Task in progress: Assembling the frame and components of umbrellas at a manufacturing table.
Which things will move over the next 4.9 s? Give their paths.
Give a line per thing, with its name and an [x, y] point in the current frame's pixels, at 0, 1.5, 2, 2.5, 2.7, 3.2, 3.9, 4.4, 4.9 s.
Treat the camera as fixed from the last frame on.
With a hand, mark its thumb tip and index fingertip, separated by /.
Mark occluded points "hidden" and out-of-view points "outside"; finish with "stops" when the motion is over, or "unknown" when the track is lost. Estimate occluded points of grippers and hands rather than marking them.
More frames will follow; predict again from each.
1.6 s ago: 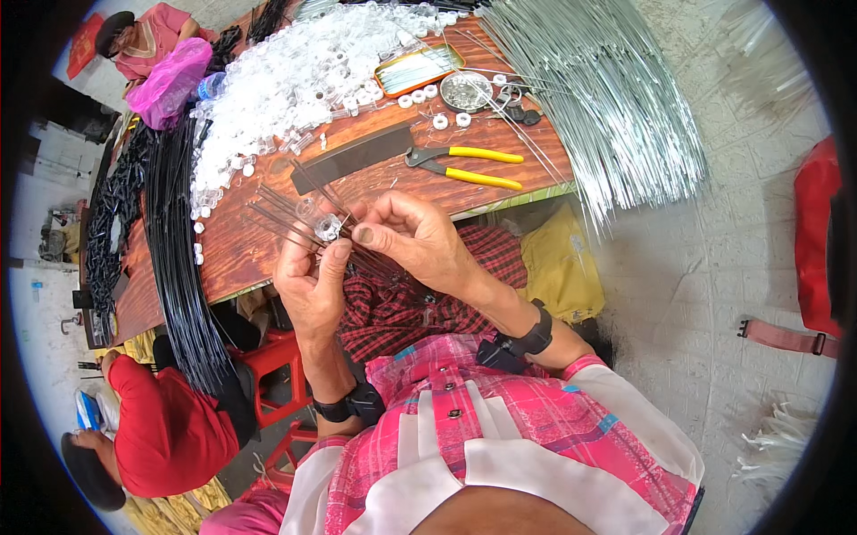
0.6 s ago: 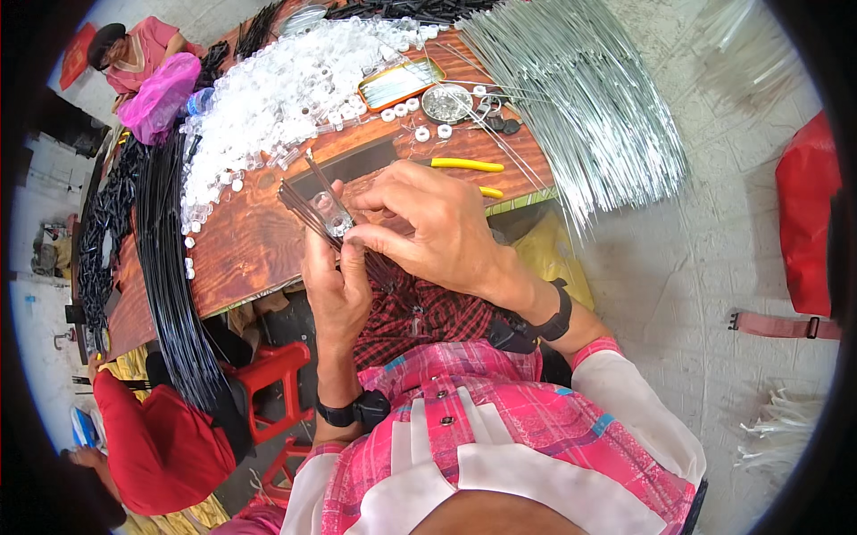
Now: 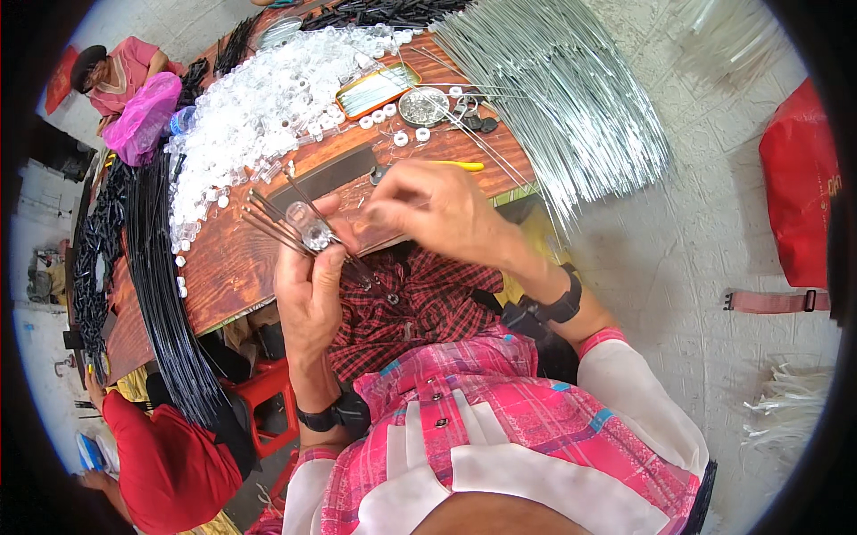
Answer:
umbrella rib assembly with clear plastic runner: [320, 238] [312, 228] [301, 229] [282, 240] [287, 238] [281, 241] [304, 232] [312, 214] [328, 234]
yellow-handled cutting pliers: [435, 170] [390, 223] [372, 242] [353, 241] [355, 245] [344, 259] [375, 247] [385, 217] [402, 245]
left hand: [337, 242]/[328, 203] [327, 233]/[328, 205] [311, 233]/[315, 205] [286, 247]/[299, 207] [290, 245]/[306, 220] [281, 253]/[298, 214] [313, 234]/[316, 214] [320, 220]/[328, 197] [337, 239]/[342, 219]
right hand: [377, 212]/[386, 205] [408, 255]/[409, 251] [371, 272]/[391, 265] [361, 264]/[374, 264] [360, 269]/[376, 275] [347, 281]/[359, 290] [388, 254]/[408, 278] [406, 244]/[414, 202] [428, 286]/[424, 246]

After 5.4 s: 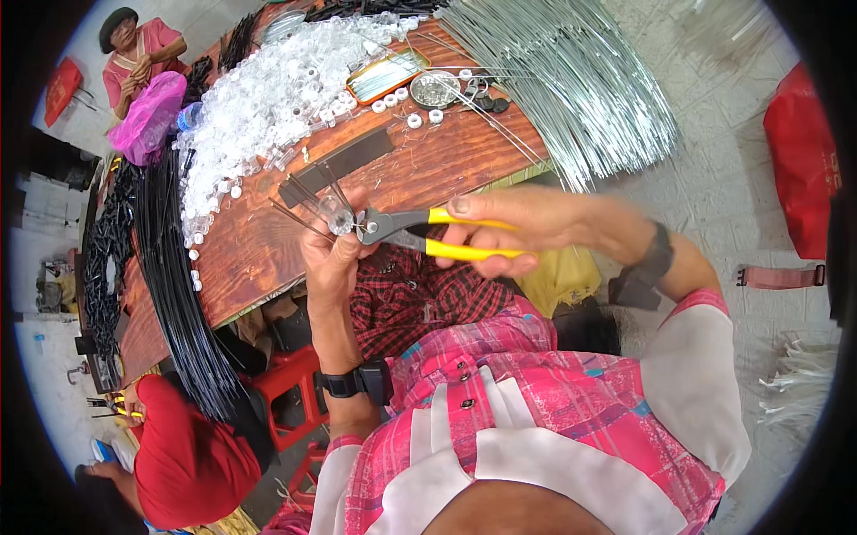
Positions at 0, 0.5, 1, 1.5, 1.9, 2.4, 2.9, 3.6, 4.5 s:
umbrella rib assembly with clear plastic runner: [343, 225] [339, 216] [332, 223] [328, 218] [334, 227] [323, 222] [323, 215] [316, 218] [316, 204]
yellow-handled cutting pliers: [431, 231] [424, 234] [413, 253] [409, 215] [412, 256] [414, 233] [415, 218] [431, 83] [426, 71]
left hand: [351, 235]/[363, 200] [346, 223]/[356, 195] [342, 235]/[349, 205] [341, 228]/[345, 201] [342, 240]/[350, 199] [321, 238]/[343, 195] [325, 227]/[345, 195] [318, 234]/[337, 186] [312, 214]/[338, 179]
right hand: [448, 216]/[448, 259] [441, 210]/[433, 274] [432, 231]/[418, 291] [426, 242]/[421, 199] [427, 234]/[432, 317] [420, 259]/[432, 267] [437, 240]/[432, 247] [433, 99]/[445, 94] [431, 84]/[434, 80]

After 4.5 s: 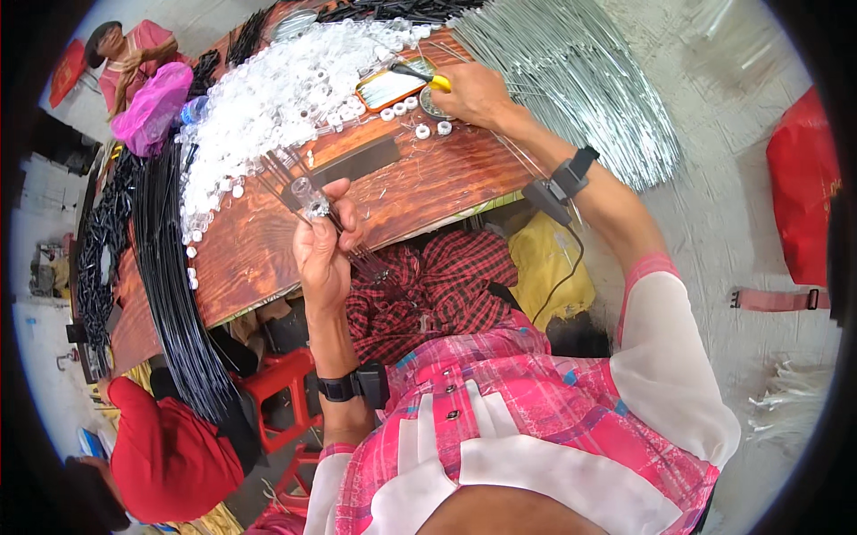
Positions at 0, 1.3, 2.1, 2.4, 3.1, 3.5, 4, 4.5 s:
umbrella rib assembly with clear plastic runner: [320, 209] [325, 234] [322, 227] [322, 222] stops
yellow-handled cutting pliers: [434, 80] [382, 194] [375, 230] [375, 219] [373, 183] stops
left hand: [316, 218]/[342, 184] [358, 229]/[353, 225] [358, 228]/[351, 223] [352, 224]/[347, 215] [341, 223]/[335, 187] stops
right hand: [439, 94]/[442, 90] [366, 226]/[378, 225] [376, 241]/[354, 218] [370, 231]/[361, 210] [343, 207]/[351, 224] [343, 207]/[338, 208] [346, 207]/[344, 213] [345, 207]/[354, 222]

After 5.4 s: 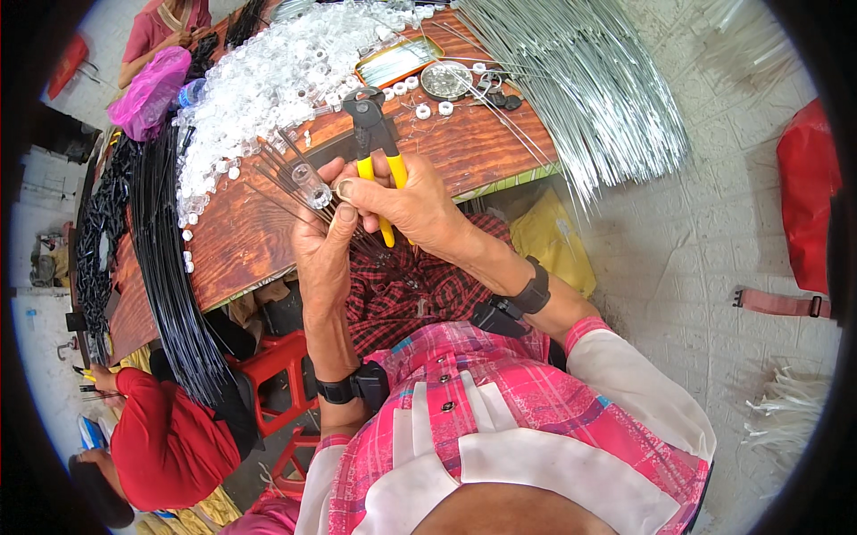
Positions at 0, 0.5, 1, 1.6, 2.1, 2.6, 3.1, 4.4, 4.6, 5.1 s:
umbrella rib assembly with clear plastic runner: [320, 198] [319, 199] [320, 203] [322, 206] [318, 205] [320, 207] [310, 202] [325, 215] [303, 231] [257, 310]
yellow-handled cutting pliers: [379, 158] [379, 159] [366, 160] [410, 207] [401, 203] [402, 196] [384, 203] [426, 171] [424, 162] [414, 157]
left hand: [350, 202]/[337, 165] [350, 204]/[337, 165] [341, 202]/[335, 159] [335, 211]/[344, 172] [329, 207]/[345, 174] [335, 208]/[351, 177] [313, 198]/[326, 168] [352, 227]/[353, 202] [331, 236]/[333, 221] [211, 305]/[210, 287]
right hand: [347, 188]/[343, 191] [346, 188]/[340, 189] [338, 187]/[338, 182] [395, 230]/[428, 228] [392, 229]/[417, 230] [396, 219]/[423, 217] [381, 200]/[399, 186] [413, 191]/[430, 177] [427, 183]/[429, 156] [429, 169]/[420, 142]

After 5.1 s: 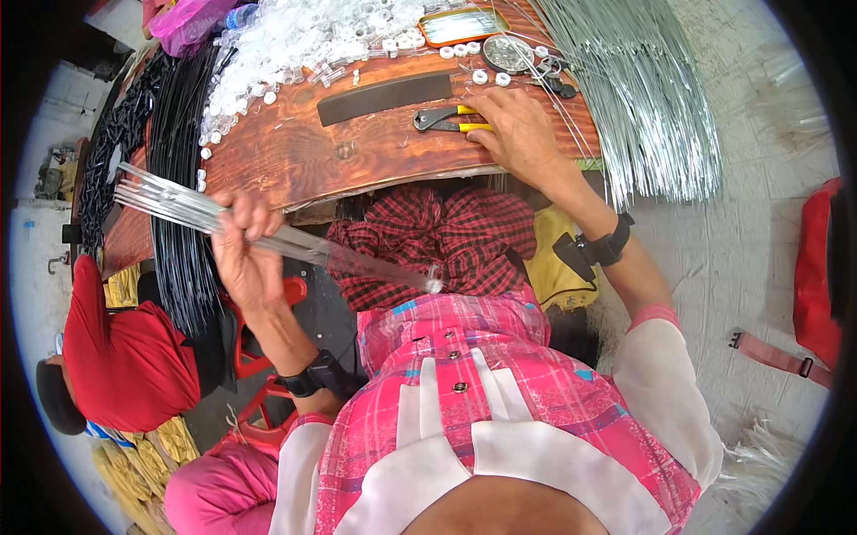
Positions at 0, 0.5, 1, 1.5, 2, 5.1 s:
umbrella rib assembly with clear plastic runner: [268, 234] [195, 339] [326, 259] hidden hidden hidden
few loose silver metal ribs: [565, 108] [565, 108] [565, 108] [565, 108] [571, 112] [557, 59]
left hand: [220, 219]/[223, 200] [216, 309]/[218, 290] [330, 295]/[326, 288] [327, 289]/[331, 267] [332, 287]/[332, 277] unknown
right hand: [475, 134]/[473, 105] [452, 176]/[451, 167] [463, 236]/[465, 230] [483, 242]/[485, 237] [579, 119]/[573, 118] [559, 74]/[567, 76]

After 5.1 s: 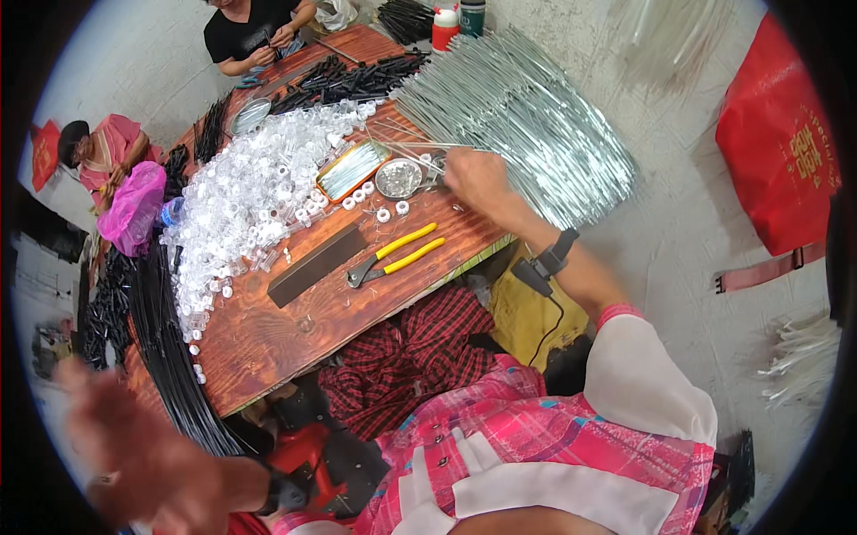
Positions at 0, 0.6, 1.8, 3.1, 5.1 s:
right hand: [449, 169]/[457, 167] [348, 168]/[350, 165] [347, 174]/[351, 168] [311, 23]/[312, 57] [221, 195]/[232, 200]

